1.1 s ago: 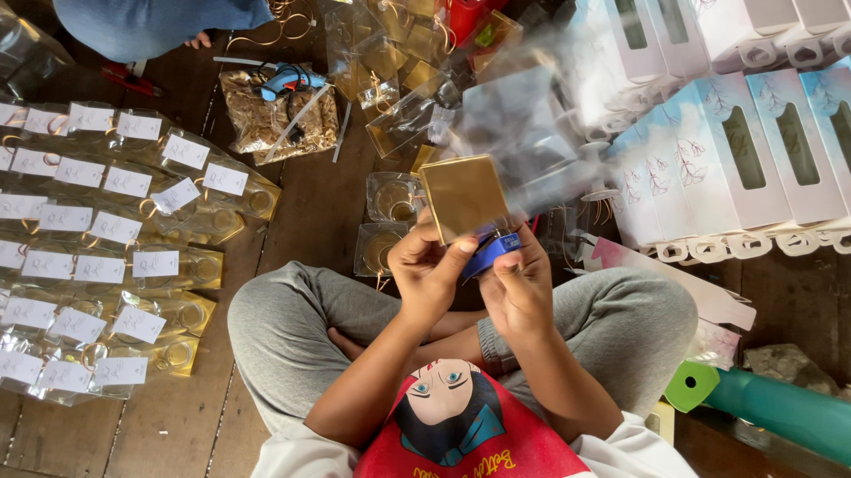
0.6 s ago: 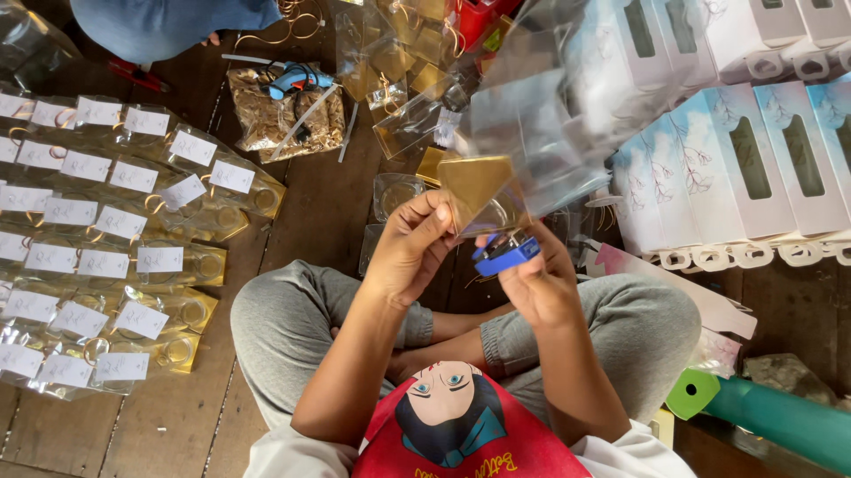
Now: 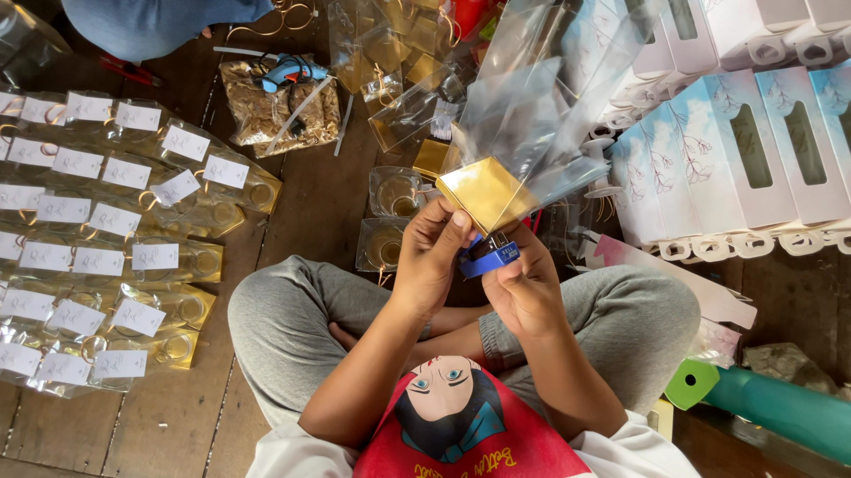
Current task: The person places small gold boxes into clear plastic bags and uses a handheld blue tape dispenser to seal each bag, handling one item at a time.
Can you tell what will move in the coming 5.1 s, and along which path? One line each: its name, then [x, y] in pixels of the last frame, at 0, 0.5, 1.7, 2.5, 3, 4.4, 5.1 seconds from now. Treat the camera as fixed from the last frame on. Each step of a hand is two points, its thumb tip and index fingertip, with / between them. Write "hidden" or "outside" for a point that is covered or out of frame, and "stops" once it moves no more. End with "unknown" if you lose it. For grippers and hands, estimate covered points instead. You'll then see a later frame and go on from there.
clear plastic bag with gold base: [519, 146] [470, 121] [485, 119] [529, 145] [440, 137] [427, 143] [488, 191]
small blue stapler: [489, 255] [513, 251] [500, 264] [502, 258] [487, 259] [488, 250] [515, 245]
left hand: [467, 211]/[473, 218] [432, 203]/[445, 206] [461, 222]/[460, 225] [489, 241]/[491, 236] [477, 230]/[467, 209] [470, 248]/[460, 236] [428, 224]/[429, 229]
right hand: [515, 263]/[484, 220] [534, 233]/[502, 206] [532, 252]/[491, 209] [516, 269]/[494, 224] [497, 282]/[484, 221] [485, 278]/[487, 232] [525, 269]/[517, 232]

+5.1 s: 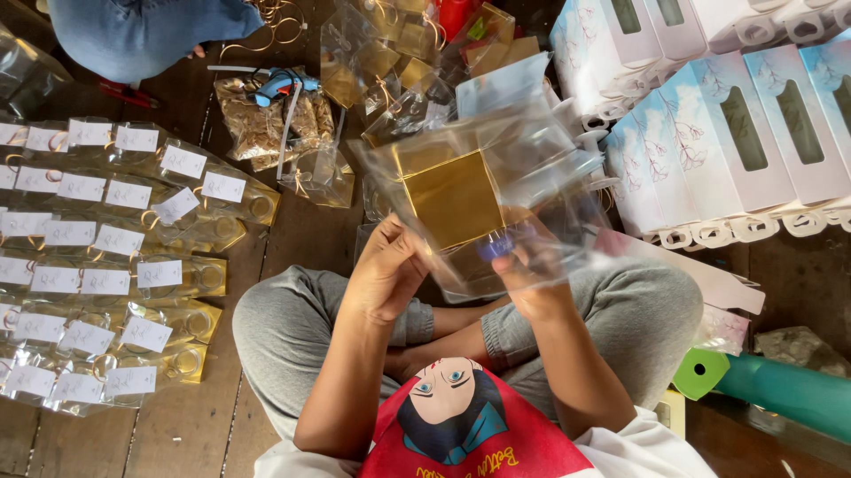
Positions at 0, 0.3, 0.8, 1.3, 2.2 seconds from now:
clear plastic bag with gold base: [472, 193] [483, 152] [507, 176] [436, 153] [425, 345]
small blue stapler: [503, 244] [488, 245] [480, 261] [494, 235] [486, 329]
left hand: [414, 228]/[417, 233] [423, 223]/[427, 235] [451, 226]/[451, 233] [367, 218]/[352, 213] [370, 369]/[374, 335]
right hand: [514, 268]/[504, 231] [506, 257]/[491, 238] [477, 274]/[462, 231] [519, 212]/[479, 201] [481, 335]/[481, 331]

